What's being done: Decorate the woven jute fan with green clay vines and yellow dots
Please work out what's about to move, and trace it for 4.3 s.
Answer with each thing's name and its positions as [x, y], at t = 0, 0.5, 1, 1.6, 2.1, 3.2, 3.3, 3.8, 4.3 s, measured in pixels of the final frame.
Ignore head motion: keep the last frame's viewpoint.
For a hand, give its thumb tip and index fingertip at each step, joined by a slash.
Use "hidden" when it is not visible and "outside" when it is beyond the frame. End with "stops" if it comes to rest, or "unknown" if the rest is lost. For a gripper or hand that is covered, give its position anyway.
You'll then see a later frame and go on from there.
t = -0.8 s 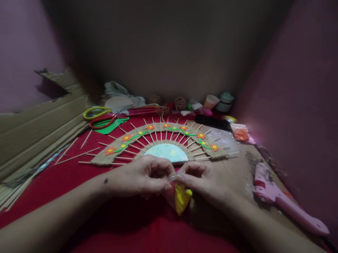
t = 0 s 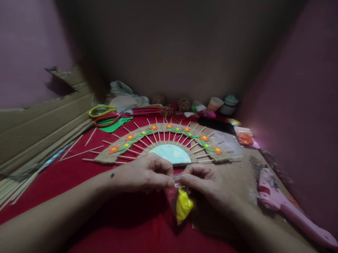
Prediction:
small plastic bag of yellow clay: [181, 204] [183, 203] [183, 207] [186, 207] [188, 211] [186, 185] [186, 185] [187, 179] [187, 174]
left hand: [178, 185]/[168, 191] [179, 182]/[169, 186] [179, 185]/[171, 192] [181, 184]/[170, 190] [183, 186]/[173, 191] [179, 170]/[171, 177] [180, 169]/[170, 176] [179, 167]/[169, 174] [178, 163]/[171, 172]
right hand: [179, 178]/[183, 186] [177, 178]/[184, 186] [175, 180]/[182, 192] [175, 181]/[181, 189] [176, 185]/[184, 194] [181, 188]/[178, 176] [181, 188]/[177, 175] [181, 187]/[179, 172] [180, 183]/[179, 160]

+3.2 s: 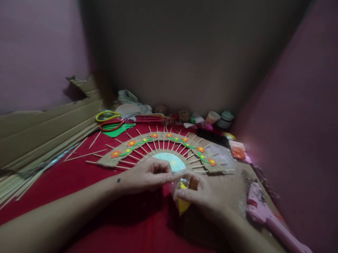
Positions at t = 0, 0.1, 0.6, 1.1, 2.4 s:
small plastic bag of yellow clay: [182, 193] [181, 192] [183, 187] [183, 183] [181, 184]
left hand: [176, 178]/[168, 184] [177, 177]/[167, 183] [176, 176]/[167, 182] [175, 172]/[168, 179] [181, 188]/[174, 196]
right hand: [177, 195]/[174, 184] [176, 195]/[174, 183] [177, 194]/[176, 181] [176, 190]/[176, 169] [180, 196]/[183, 205]

